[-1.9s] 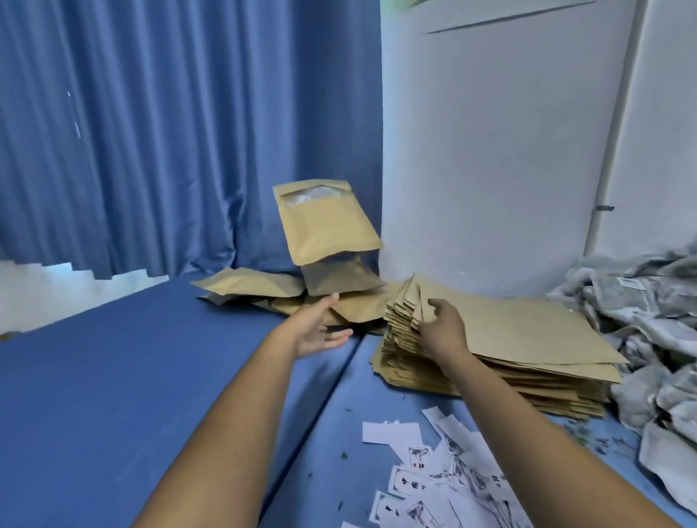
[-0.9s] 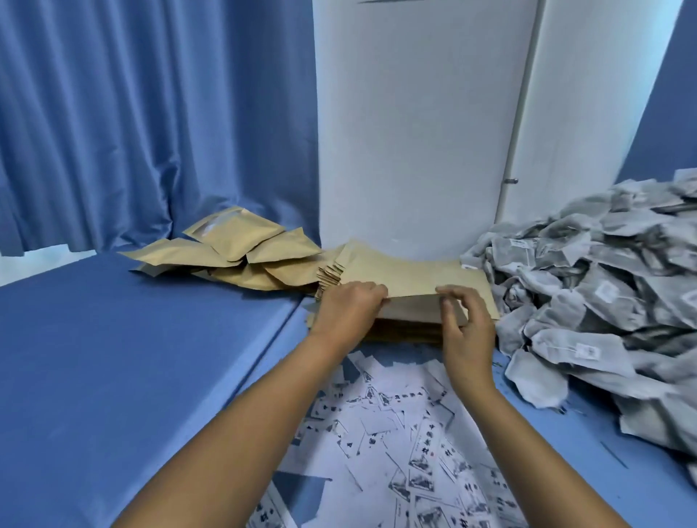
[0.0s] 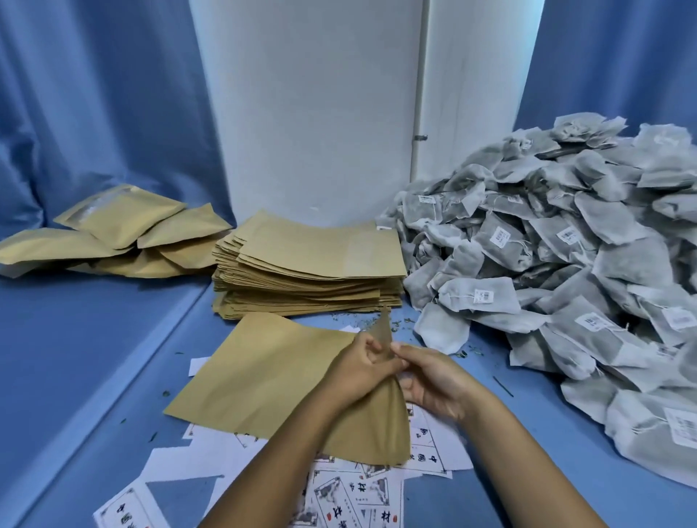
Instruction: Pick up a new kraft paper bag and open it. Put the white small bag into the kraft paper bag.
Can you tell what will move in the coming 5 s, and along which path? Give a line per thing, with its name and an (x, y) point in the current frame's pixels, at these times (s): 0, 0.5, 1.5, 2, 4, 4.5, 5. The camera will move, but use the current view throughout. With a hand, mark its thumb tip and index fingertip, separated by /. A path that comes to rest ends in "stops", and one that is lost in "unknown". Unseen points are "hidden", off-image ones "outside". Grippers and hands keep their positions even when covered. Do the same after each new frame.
kraft paper bag: (289, 383) (291, 383) (287, 379) (276, 388) (309, 326) (338, 368) (302, 361)
left hand: (413, 360)/(384, 351) (401, 361)/(386, 368) (385, 358)/(375, 373) (378, 360)/(370, 379) (386, 361)/(391, 367) (433, 395)/(448, 390) (396, 328)/(382, 353)
right hand: (389, 346)/(367, 351) (393, 355)/(384, 360) (397, 365)/(391, 373) (386, 368)/(383, 372) (373, 362)/(386, 358) unknown

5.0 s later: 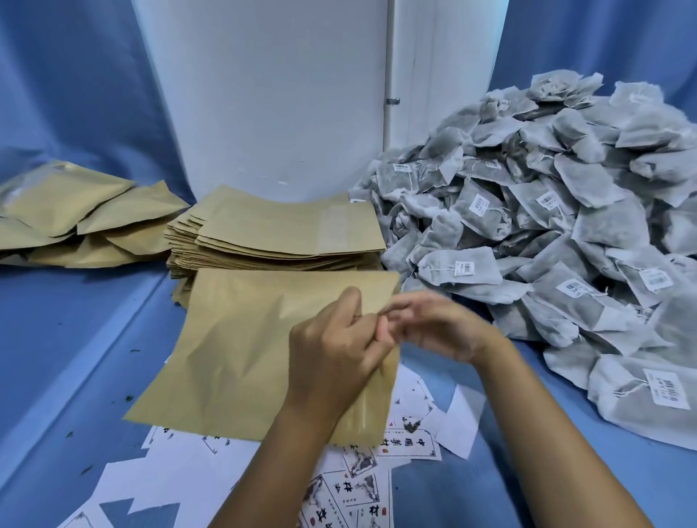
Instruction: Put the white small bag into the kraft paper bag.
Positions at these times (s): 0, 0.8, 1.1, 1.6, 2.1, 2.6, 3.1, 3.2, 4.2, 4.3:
kraft paper bag: (270, 354) (274, 357) (268, 358) (251, 366) (237, 364) (240, 360) (247, 359) (248, 359) (245, 365) (248, 359)
bunch of white sachets: (454, 271) (458, 275) (440, 254) (382, 317) (348, 321) hidden hidden hidden hidden hidden
bunch of white sachets: (492, 293) (492, 293) (492, 293) (492, 293) (492, 293) (492, 293) (465, 290) (465, 294) (374, 314) (373, 315)
left hand: (376, 310)/(361, 338) (364, 302)/(355, 333) (363, 303)/(353, 335) (341, 290)/(337, 325) (314, 276)/(314, 317) (324, 281)/(315, 323) (345, 289)/(334, 330) (348, 291)/(338, 331) (336, 287)/(336, 329) (337, 286)/(335, 327)
right hand: (392, 307)/(375, 310) (422, 306)/(444, 300) (435, 279)/(434, 270) (386, 333)/(372, 331) (334, 335)/(337, 313) (375, 300)/(368, 304) (454, 306)/(458, 296) (453, 309)/(465, 300) (360, 349)/(366, 347) (343, 339)/(345, 340)

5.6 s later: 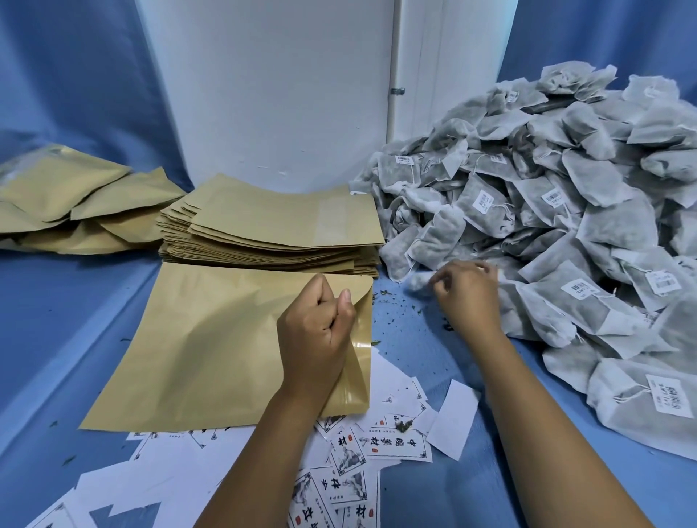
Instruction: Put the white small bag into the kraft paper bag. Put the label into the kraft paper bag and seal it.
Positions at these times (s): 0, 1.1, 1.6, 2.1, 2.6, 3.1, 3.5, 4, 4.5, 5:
kraft paper bag: (237, 347) (233, 351) (237, 346) (210, 350) (223, 349) (249, 347) (252, 350) (257, 368) (321, 222) (339, 259)
white sachet: (436, 281) (361, 313) (349, 354) (318, 349) hidden hidden hidden hidden hidden hidden
white paper label: hidden hidden (390, 380) (370, 373) (336, 345) hidden hidden hidden hidden hidden
left hand: (339, 286)/(330, 323) (337, 286)/(334, 329) (325, 276)/(325, 320) (278, 268)/(297, 315) (296, 269)/(307, 321) (340, 286)/(337, 338) (346, 286)/(338, 335) (409, 367)/(381, 385) (347, 321)/(365, 291) (315, 315)/(304, 315)
right hand: (445, 282)/(437, 279) (335, 315)/(346, 316) (389, 355)/(376, 348) (372, 395)/(360, 376) (339, 318)/(333, 319) (366, 347)/(358, 369) (376, 309)/(379, 328) (374, 339)/(376, 327) (407, 289)/(401, 288) (406, 296)/(402, 301)

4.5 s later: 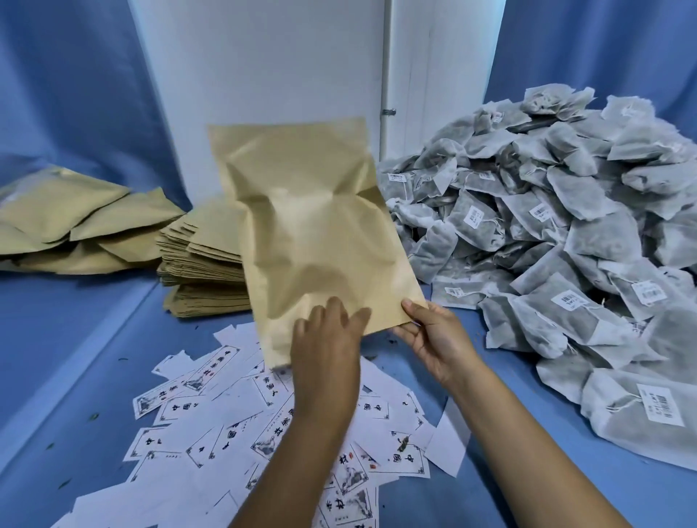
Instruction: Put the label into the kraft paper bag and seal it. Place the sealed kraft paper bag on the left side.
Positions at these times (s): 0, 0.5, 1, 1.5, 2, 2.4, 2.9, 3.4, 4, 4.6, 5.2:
kraft paper bag: (316, 240) (336, 275) (340, 276) (344, 275) (351, 280) (355, 277) (357, 275) (360, 272) (246, 231) (20, 205) (20, 205)
kraft paper bag: (218, 229) (218, 229) (218, 229) (218, 229) (218, 229) (218, 229) (218, 229) (218, 229) (218, 229) (262, 232) (273, 240)
left hand: (343, 336)/(360, 306) (312, 331)/(301, 331) (322, 332)/(309, 330) (333, 329)/(318, 325) (342, 351)/(335, 338) (337, 346)/(334, 334) (329, 342)/(329, 338) (316, 338)/(316, 338) (124, 302)/(131, 301) (90, 282)/(83, 279) (168, 290)/(172, 291)
right hand: (402, 303)/(395, 303) (400, 310)/(397, 316) (372, 327)/(376, 319) (357, 332)/(360, 329) (340, 344)/(344, 347) (348, 339)/(350, 332) (385, 310)/(386, 311) (434, 301)/(416, 314) (282, 282)/(283, 276) (225, 269)/(231, 235) (295, 287)/(283, 262)

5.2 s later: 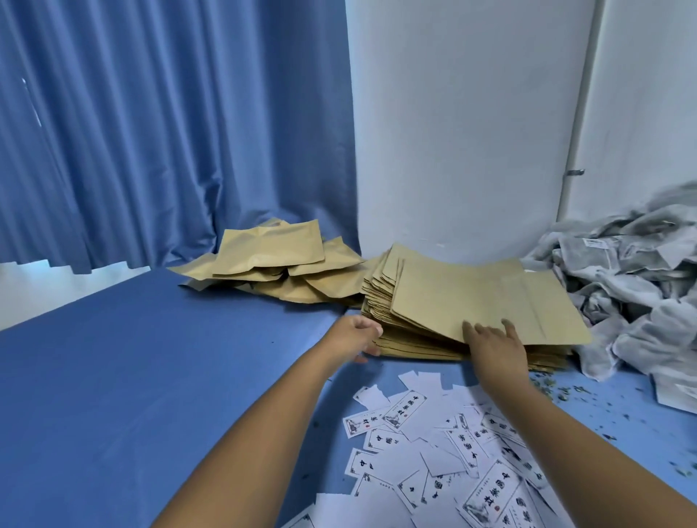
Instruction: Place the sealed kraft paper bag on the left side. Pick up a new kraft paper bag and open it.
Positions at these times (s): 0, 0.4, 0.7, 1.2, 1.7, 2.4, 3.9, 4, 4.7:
kraft paper bag: (488, 300) (505, 300) (461, 323) (537, 328) (532, 292) (509, 485) (495, 483) (495, 481) (501, 415)
left hand: (381, 330)/(383, 331) (398, 307)/(403, 329) (406, 261)/(435, 280) (542, 389)/(519, 326) (580, 406)/(584, 414) (619, 421)/(590, 449) (607, 438)/(597, 466) (605, 451)/(608, 479) (616, 436)/(645, 424)
right hand: (485, 347)/(470, 319) (515, 326)/(495, 310) (488, 391)/(464, 366) (594, 349)/(527, 337) (588, 384)/(552, 370) (633, 450)/(586, 441) (617, 447)/(594, 457) (614, 457)/(591, 453) (611, 450)/(613, 460)

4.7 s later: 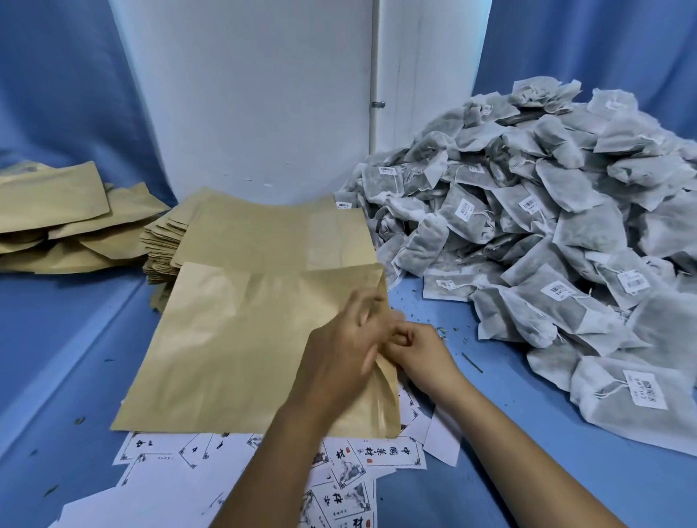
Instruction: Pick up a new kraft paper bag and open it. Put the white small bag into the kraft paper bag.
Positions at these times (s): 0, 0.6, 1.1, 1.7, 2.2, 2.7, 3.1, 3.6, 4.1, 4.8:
kraft paper bag: (261, 351) (235, 352) (354, 365) (350, 367) (316, 387) (312, 388) (308, 376) (316, 376) (322, 391) (285, 401)
bunch of white sachets: (514, 316) (514, 316) (514, 316) (532, 305) (490, 278) (484, 261) (441, 330) hidden hidden hidden
bunch of white sachets: hidden hidden hidden hidden (615, 330) (615, 330) (615, 330) (615, 330) (564, 315) (464, 282)
left hand: (372, 337)/(390, 321) (409, 276)/(387, 303) (476, 278)/(432, 293) (474, 263)/(444, 285) (437, 243)/(432, 278) (428, 268)/(418, 305) (413, 245)/(404, 288) (491, 264)/(468, 302) (461, 269)/(439, 307) (426, 278)/(406, 309)
right hand: (379, 347)/(376, 356) (383, 337)/(385, 352) (406, 329)/(390, 339) (531, 313)/(569, 300) (485, 297)/(474, 288) (484, 275)/(471, 278) (442, 340)/(438, 352) (492, 275)/(528, 303) (563, 319)/(571, 308) (472, 305)/(475, 286)

